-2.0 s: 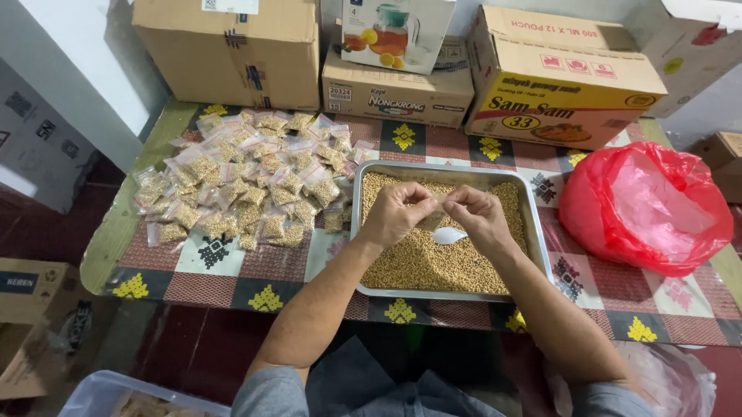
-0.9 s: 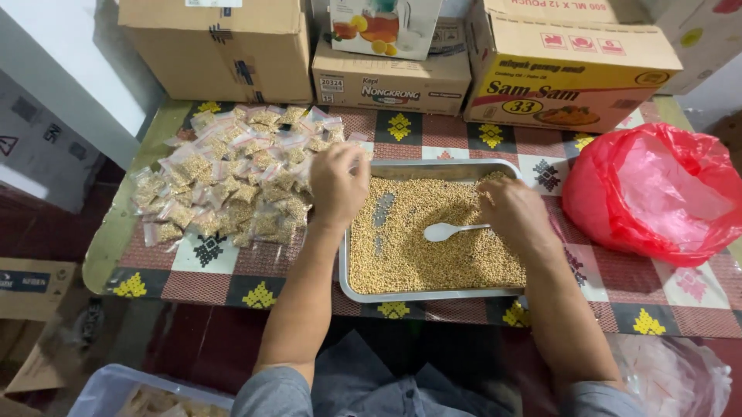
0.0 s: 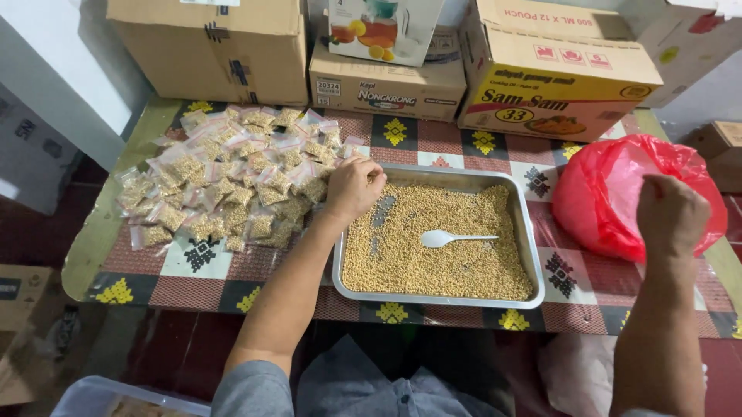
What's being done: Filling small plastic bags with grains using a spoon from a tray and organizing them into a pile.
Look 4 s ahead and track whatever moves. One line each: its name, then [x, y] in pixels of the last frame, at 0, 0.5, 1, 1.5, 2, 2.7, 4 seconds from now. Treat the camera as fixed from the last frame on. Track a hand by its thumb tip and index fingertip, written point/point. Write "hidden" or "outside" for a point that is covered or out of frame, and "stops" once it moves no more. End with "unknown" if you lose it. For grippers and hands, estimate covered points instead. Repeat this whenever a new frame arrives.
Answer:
bunch of empty clear bags: hidden hidden [626, 176] [418, 209] [410, 217] stops
small clear zip bag: hidden hidden hidden hidden hidden [419, 191] [417, 211]
left hand: [384, 175]/[384, 177] [390, 185]/[386, 184] [390, 177]/[393, 177] [408, 195]/[409, 183] [414, 201]/[415, 206] [434, 211]/[419, 190] [416, 200]/[413, 207]
right hand: [645, 178]/[639, 184] [652, 198]/[648, 216] [646, 185]/[636, 181] [443, 204]/[435, 184] [433, 198]/[422, 183] [431, 189]/[431, 202] [423, 208]/[419, 200]

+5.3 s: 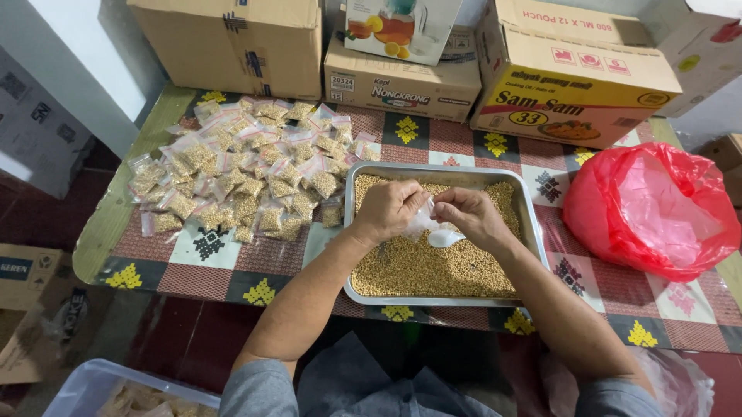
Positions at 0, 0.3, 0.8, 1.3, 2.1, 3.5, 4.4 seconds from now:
white plastic spoon: [446, 237] [446, 237] [446, 237] [446, 237] [446, 239] [437, 272] [446, 210]
bunch of empty clear bags: [417, 222] [419, 223] [417, 224] [417, 208] [417, 209] [414, 208] [411, 209]
left hand: [426, 194]/[419, 206] [432, 201]/[427, 208] [429, 199]/[423, 213] [435, 211]/[432, 188] [428, 214]/[425, 202] [428, 221]/[424, 211] [433, 221]/[425, 214]
right hand: [435, 207]/[430, 203] [436, 206]/[433, 203] [433, 213]/[425, 210] [440, 203]/[431, 208] [466, 223]/[466, 223] [455, 267]/[449, 267] [470, 208]/[476, 213]

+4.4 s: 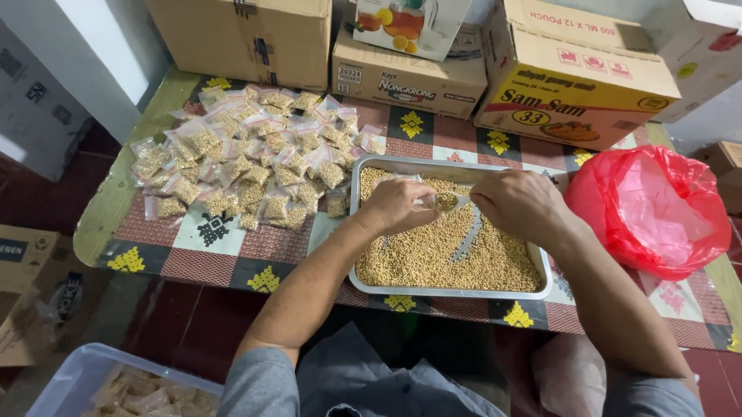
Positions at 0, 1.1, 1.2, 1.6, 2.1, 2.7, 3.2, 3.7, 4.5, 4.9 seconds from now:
white plastic spoon: [452, 202] [437, 227] stops
bunch of empty clear bags: [415, 202] [414, 195] [415, 196] [415, 197] [414, 199] [413, 201] [411, 198] [416, 199] [416, 199] [434, 201]
small clear zip bag: [431, 206] [432, 206] [435, 203] [438, 200] [444, 197] [439, 207] [440, 206] [366, 141] hidden hidden
left hand: [438, 213]/[429, 206] [439, 201]/[435, 194] [441, 205]/[435, 196] [440, 193]/[440, 195] [439, 195]/[446, 199] [437, 204]/[443, 202] [438, 204]/[441, 205] [359, 135]/[361, 137] [403, 209]/[399, 202] [426, 197]/[429, 204]
right hand: [476, 200]/[482, 205] [466, 213]/[465, 209] [448, 216]/[450, 204] [441, 201]/[438, 195] [453, 193]/[450, 194] [441, 202]/[441, 203] [445, 204]/[443, 204] [467, 194]/[465, 184] [451, 229]/[450, 226] [455, 210]/[452, 194]

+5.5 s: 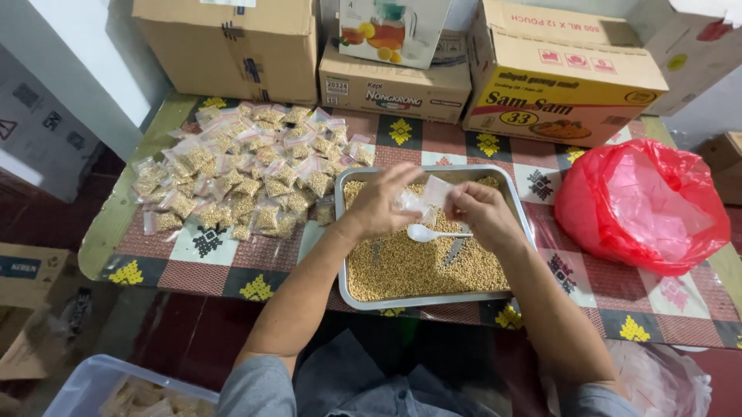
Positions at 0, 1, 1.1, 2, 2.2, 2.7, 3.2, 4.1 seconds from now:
bunch of empty clear bags: [410, 205] [408, 205] [409, 208] [414, 210] [405, 204] [383, 190] [381, 190] hidden
small clear zip bag: [437, 192] [427, 210] [428, 212] [426, 209] [424, 212] [424, 216] [420, 215] [416, 213]
left hand: [421, 215]/[422, 170] [431, 228]/[425, 206] [432, 227]/[422, 207] [424, 203]/[420, 211] [424, 204]/[420, 212] [423, 205]/[423, 214] [433, 225]/[428, 206] [431, 226]/[425, 204]
right hand: [454, 193]/[449, 199] [434, 205]/[429, 207] [436, 202]/[431, 199] [434, 212]/[434, 211] [431, 212]/[428, 206] [432, 214]/[425, 210] [427, 215]/[419, 214] [426, 216]/[418, 215]

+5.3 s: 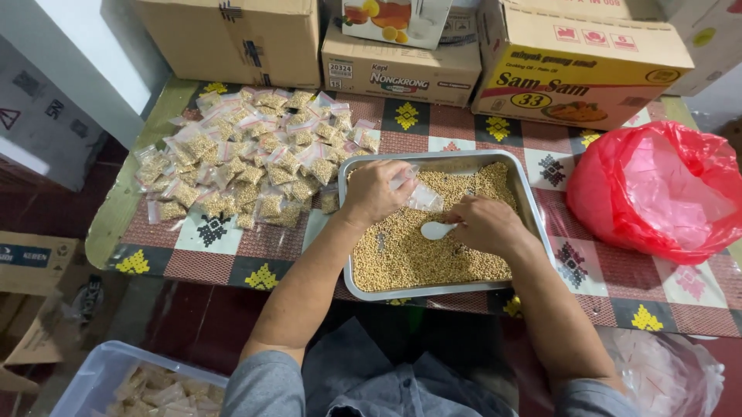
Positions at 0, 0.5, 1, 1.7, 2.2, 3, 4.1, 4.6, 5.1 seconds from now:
white plastic spoon: [438, 229] [473, 177] [516, 204] [418, 246] [461, 183] [447, 180] [442, 222] stops
bunch of empty clear bags: [402, 180] [404, 181] [408, 182] [407, 183] [411, 190] hidden [415, 190] [417, 186] [427, 183]
small clear zip bag: [424, 198] [426, 200] [428, 199] [427, 202] [429, 202] [430, 202] [410, 209] [412, 210] [446, 195]
left hand: [414, 184]/[412, 174] [415, 184]/[413, 175] [420, 187]/[417, 179] [421, 188]/[421, 181] [425, 200]/[424, 190] [426, 203]/[423, 191] [396, 196]/[392, 198] [405, 206]/[398, 207] [441, 189]/[438, 190]
right hand: [459, 230]/[457, 229] [499, 188]/[495, 189] [547, 200]/[536, 201] [441, 246]/[432, 241] [487, 188]/[477, 178] [477, 174]/[475, 177] [437, 189]/[435, 185] [436, 194]/[432, 188] [449, 190]/[445, 180]

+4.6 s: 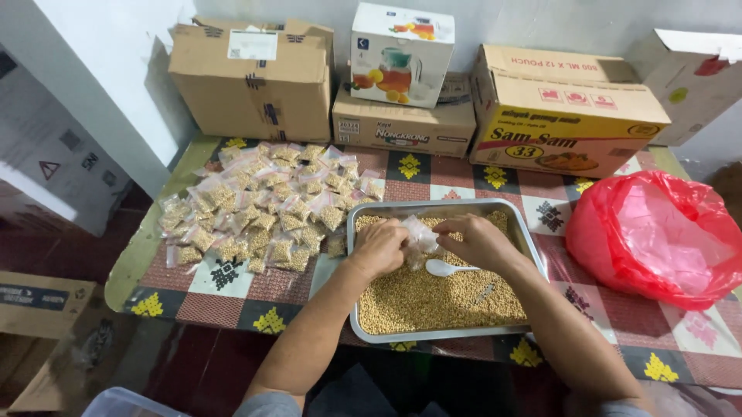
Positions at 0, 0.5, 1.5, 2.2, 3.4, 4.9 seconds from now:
small clear zip bag: [415, 256] [445, 242] [445, 241] [445, 243] [410, 236] [419, 228]
left hand: [408, 252]/[401, 253] [441, 236]/[438, 237] [446, 239]/[446, 242] [446, 245]/[446, 245] [412, 223]/[410, 224] [423, 227]/[421, 213]
right hand: [436, 241]/[433, 235] [448, 237]/[444, 228] [450, 242]/[448, 240] [450, 244]/[448, 243] [415, 228]/[410, 230] [425, 227]/[421, 229]

